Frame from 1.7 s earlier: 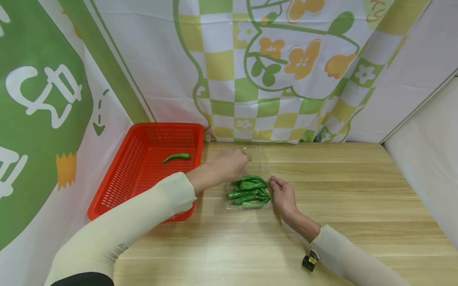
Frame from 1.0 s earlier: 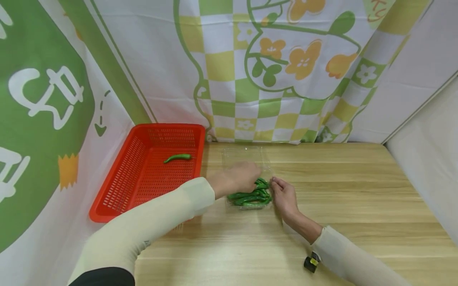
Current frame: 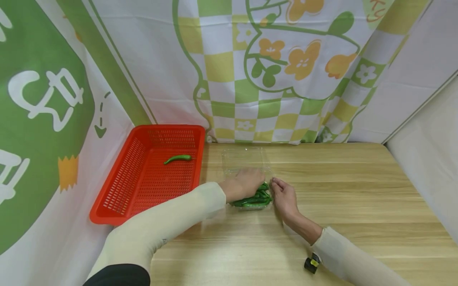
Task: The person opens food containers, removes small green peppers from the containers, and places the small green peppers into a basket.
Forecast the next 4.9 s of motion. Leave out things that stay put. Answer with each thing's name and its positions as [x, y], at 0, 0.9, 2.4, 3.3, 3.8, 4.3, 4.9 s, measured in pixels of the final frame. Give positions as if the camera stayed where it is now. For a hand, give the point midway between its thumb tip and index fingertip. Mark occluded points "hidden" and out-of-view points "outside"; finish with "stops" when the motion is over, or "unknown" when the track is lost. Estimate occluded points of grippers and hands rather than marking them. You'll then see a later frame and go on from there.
small green pepper: hidden hidden [226, 158] [181, 144] [175, 153] [181, 163] [182, 163]
left hand: [249, 186] [249, 182] [215, 162] [172, 150] [166, 157] [172, 163] [172, 163]

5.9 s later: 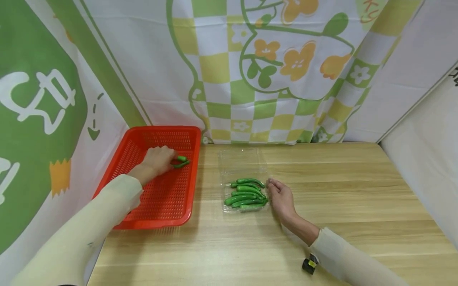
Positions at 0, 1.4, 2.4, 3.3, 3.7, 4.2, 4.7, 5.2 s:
left hand: [169, 164] [182, 149] [218, 159] [238, 186] [239, 193] [244, 191] [241, 191] [238, 196]

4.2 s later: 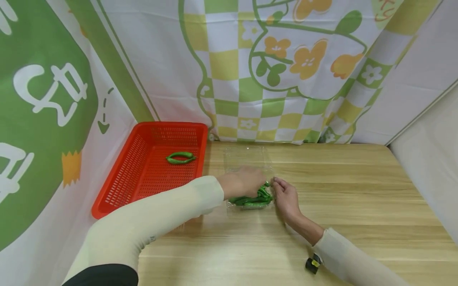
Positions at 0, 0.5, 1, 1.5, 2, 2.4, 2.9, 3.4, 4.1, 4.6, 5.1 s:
small green pepper: hidden hidden hidden hidden hidden hidden hidden hidden [237, 168] [210, 159] [178, 140]
left hand: [249, 190] [246, 189] [243, 194] [242, 196] [240, 196] [244, 196] [245, 195] [241, 191] [225, 172] [202, 164] [172, 146]

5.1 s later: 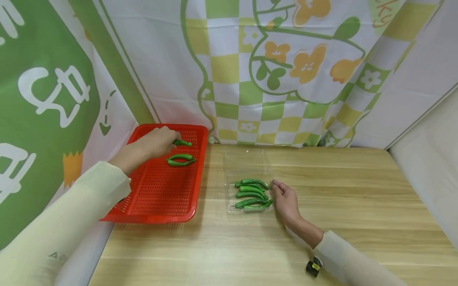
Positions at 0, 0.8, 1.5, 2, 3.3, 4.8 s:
small green pepper: [178, 142] [166, 143] [162, 155] [164, 156] [159, 158] [159, 158]
left hand: [172, 148] [159, 147] [157, 154] [157, 155] [166, 142] [254, 191]

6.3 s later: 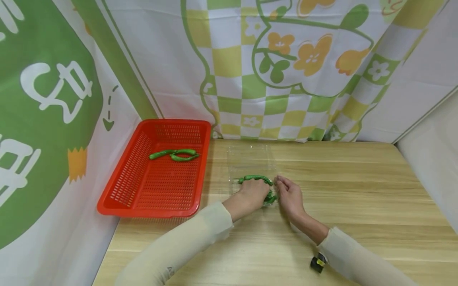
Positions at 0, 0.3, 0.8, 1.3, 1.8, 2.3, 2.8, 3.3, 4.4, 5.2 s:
small green pepper: hidden hidden hidden hidden hidden [265, 187] [261, 183] [238, 171] [189, 152] [171, 145]
left hand: [256, 194] [255, 194] [254, 195] [256, 196] [253, 193] [253, 192] [244, 190] [220, 177] [177, 154] [168, 150]

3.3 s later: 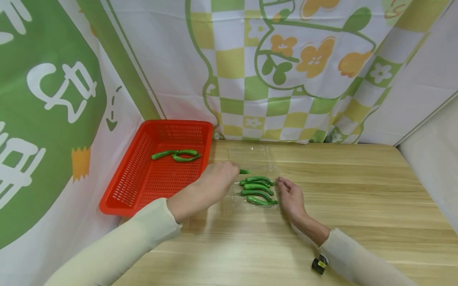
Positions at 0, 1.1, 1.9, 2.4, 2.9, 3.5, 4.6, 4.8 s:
small green pepper: [240, 172] [192, 152] [173, 145] [170, 153] [171, 159] [171, 164] [167, 164] [167, 164]
left hand: [222, 177] [179, 155] [170, 150] [163, 153] [165, 156] [166, 159] [159, 151] [161, 149]

